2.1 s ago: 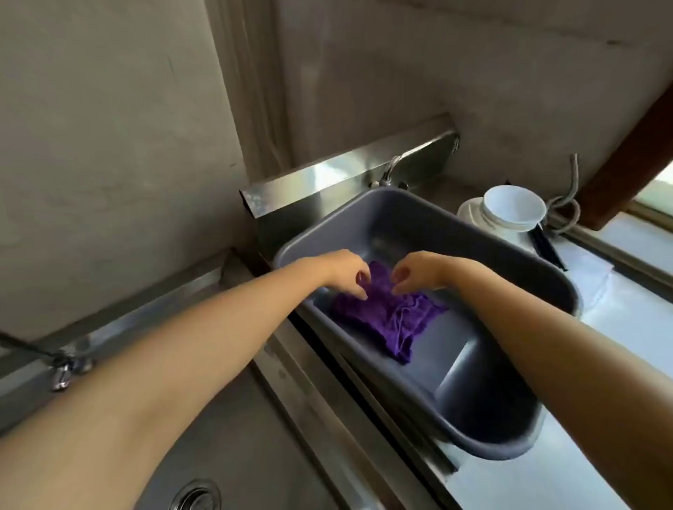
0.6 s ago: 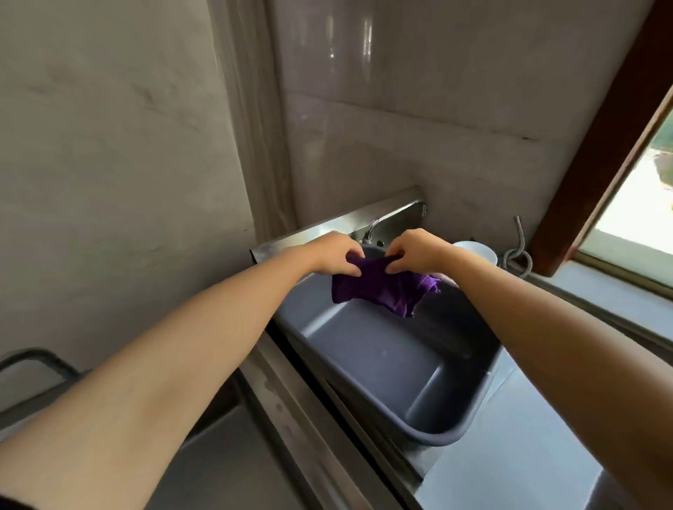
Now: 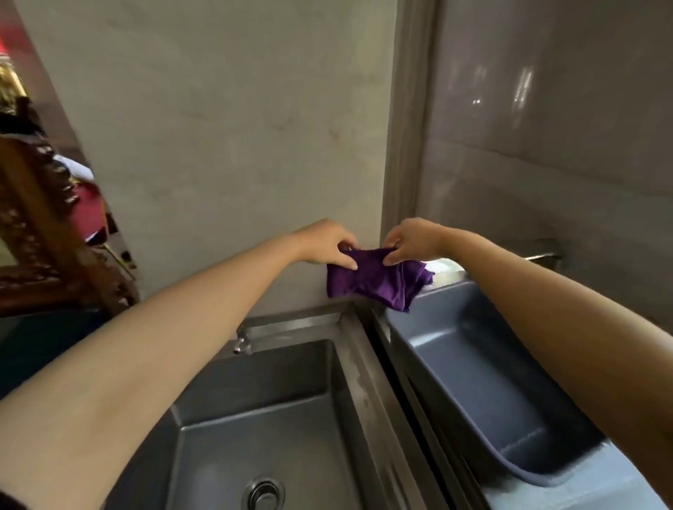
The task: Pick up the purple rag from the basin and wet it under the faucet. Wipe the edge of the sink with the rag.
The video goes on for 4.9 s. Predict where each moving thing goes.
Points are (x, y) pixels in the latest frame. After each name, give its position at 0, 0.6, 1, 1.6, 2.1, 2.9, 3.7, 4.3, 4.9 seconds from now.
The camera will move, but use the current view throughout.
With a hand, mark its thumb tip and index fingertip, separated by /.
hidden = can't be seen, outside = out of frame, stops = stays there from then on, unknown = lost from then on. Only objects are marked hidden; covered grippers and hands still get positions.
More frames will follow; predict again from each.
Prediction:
purple rag: (376, 277) (246, 326) (255, 357) (271, 336) (257, 330) (238, 330) (255, 336) (271, 335) (290, 329)
left hand: (358, 266)/(358, 255) (220, 319)/(227, 306) (233, 343)/(241, 337) (237, 326)/(217, 319) (229, 300)/(233, 309) (229, 298)/(233, 308) (231, 297)/(236, 304) stops
right hand: (383, 261)/(384, 257) (242, 309)/(248, 310) (249, 340)/(255, 346) (276, 327)/(276, 325) (255, 344)/(239, 330) (244, 338)/(228, 341) (251, 337)/(235, 332) (267, 343)/(265, 335) (290, 341)/(289, 331)

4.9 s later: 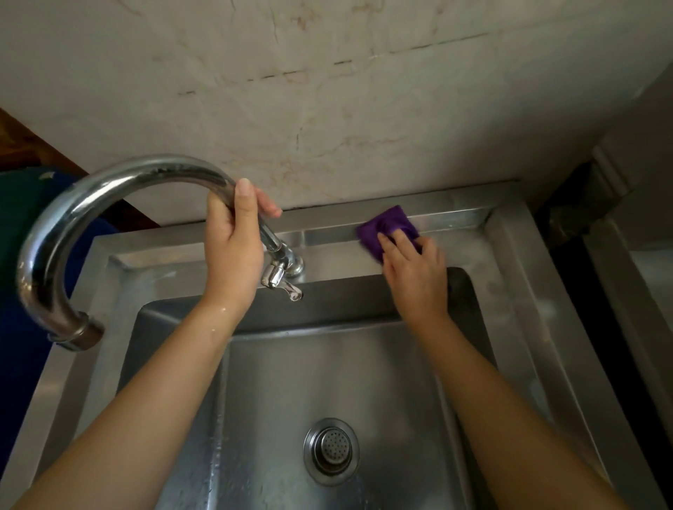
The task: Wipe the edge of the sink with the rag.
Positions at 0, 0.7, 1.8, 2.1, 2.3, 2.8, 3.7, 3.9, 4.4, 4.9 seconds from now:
purple rag: (389, 233) (469, 225) (522, 408) (540, 464) (553, 502) outside outside outside outside outside
left hand: (241, 179)/(259, 194) (422, 268)/(411, 230) (497, 321)/(502, 282) (517, 364)/(528, 323) (532, 405)/(544, 360) outside/(602, 499) outside outside outside outside
right hand: (388, 260)/(386, 237) (455, 246)/(475, 212) (505, 440)/(524, 381) (519, 494)/(541, 429) outside/(558, 460) outside outside outside outside outside

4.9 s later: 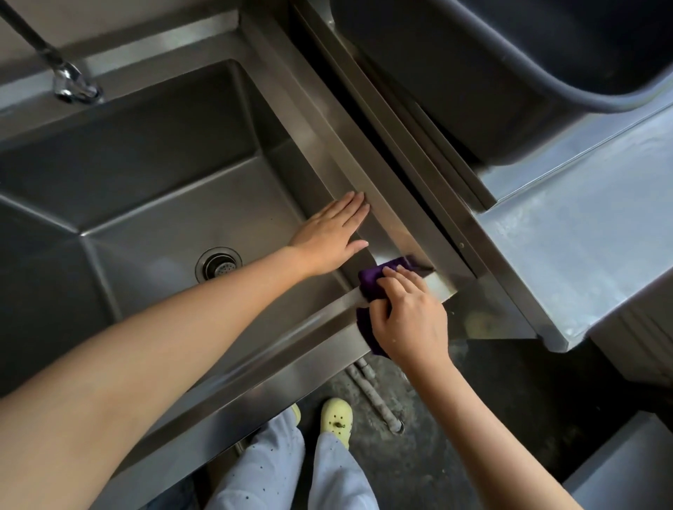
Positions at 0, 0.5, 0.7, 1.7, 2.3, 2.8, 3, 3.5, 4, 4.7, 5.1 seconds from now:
purple rag: (381, 294) (324, 330) (305, 349) (180, 435) outside outside outside (190, 436) outside outside outside
left hand: (367, 237)/(366, 198) (307, 269)/(292, 231) (241, 408)/(218, 366) outside/(83, 496) outside outside outside outside outside outside outside
right hand: (383, 300)/(380, 293) (323, 338)/(324, 327) (306, 352)/(305, 338) (164, 447)/(186, 417) outside outside/(67, 488) outside (182, 444)/(193, 411) outside outside outside

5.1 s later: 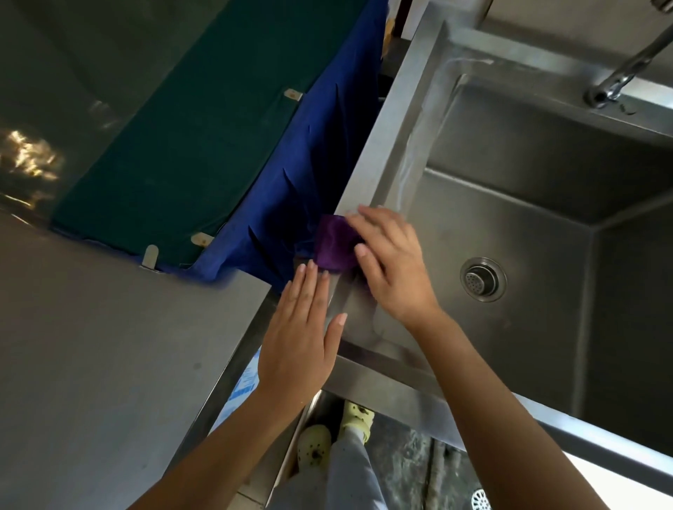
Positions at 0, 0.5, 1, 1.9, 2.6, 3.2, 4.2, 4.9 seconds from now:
purple rag: (345, 242) (369, 186) (353, 267) (391, 206) (433, 359) (501, 410) (422, 344) (379, 215)
left hand: (340, 309)/(321, 272) (340, 308)/(318, 276) (341, 310)/(316, 275) (356, 263)/(345, 228) (361, 264)/(345, 228) (363, 264)/(344, 226) (360, 264)/(345, 229) (363, 267)/(343, 233)
right hand: (359, 242)/(350, 214) (367, 195)/(362, 169) (354, 291)/(347, 258) (391, 219)/(391, 197) (385, 366)/(371, 349) (436, 380)/(437, 374) (408, 345)/(393, 326) (388, 227)/(382, 194)

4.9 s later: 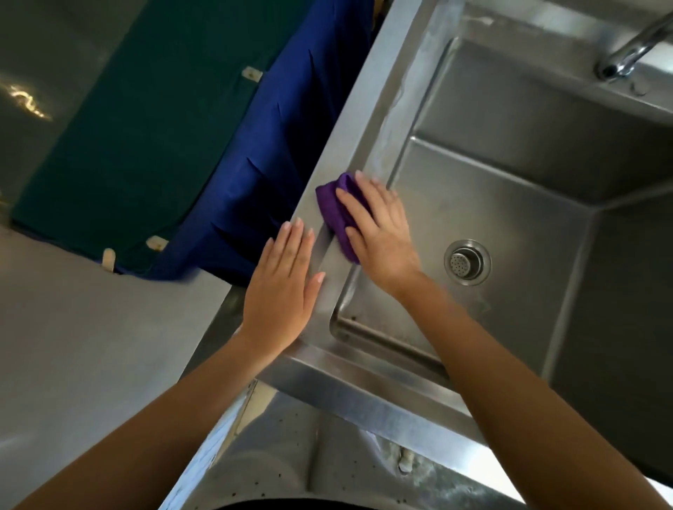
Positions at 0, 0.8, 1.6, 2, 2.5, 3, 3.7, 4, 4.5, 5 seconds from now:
purple rag: (343, 212) (390, 94) (391, 88) (413, 49) (436, 10) (448, 8) (496, 30) (442, 20) outside (429, 41)
left hand: (321, 268)/(305, 230) (345, 230)/(321, 191) (366, 159)/(351, 129) (385, 120)/(368, 96) (416, 67)/(397, 44) (415, 71)/(395, 47) (423, 68)/(400, 37) (421, 71)/(398, 40) (421, 70)/(399, 38) (420, 50)/(403, 28)
right hand: (352, 225)/(346, 190) (387, 110)/(397, 80) (388, 102)/(396, 73) (412, 61)/(424, 27) (433, 20)/outside (451, 20)/outside (480, 25)/(491, 9) (436, 18)/outside outside (428, 10)/outside

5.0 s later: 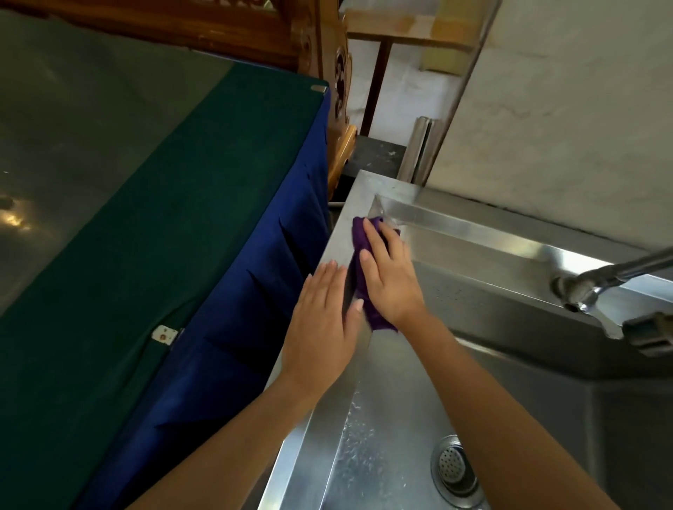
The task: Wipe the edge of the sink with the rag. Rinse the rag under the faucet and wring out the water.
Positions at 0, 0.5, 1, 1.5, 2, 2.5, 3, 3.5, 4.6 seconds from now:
purple rag: (371, 271) (364, 339) (370, 262) (343, 265) (335, 299) (312, 460) (459, 456) (497, 365) (480, 344)
chrome faucet lever handle: (606, 323) (606, 323) (606, 323) (606, 323) (606, 323) (606, 323) (606, 323) (606, 323) (579, 296)
left hand: (359, 297)/(342, 264) (325, 288)/(331, 256) (312, 375)/(294, 330) (309, 380)/(294, 345) (305, 380)/(289, 347) (277, 397)/(280, 359) (445, 412)/(438, 384) (506, 343)/(506, 341) (477, 323)/(485, 324)
right hand: (366, 248)/(366, 219) (351, 308)/(368, 275) (371, 240)/(387, 243) (334, 278)/(337, 244) (323, 305)/(324, 278) (278, 497)/(293, 437) (468, 422)/(470, 406) (650, 332)/(618, 342) (577, 281)/(582, 303)

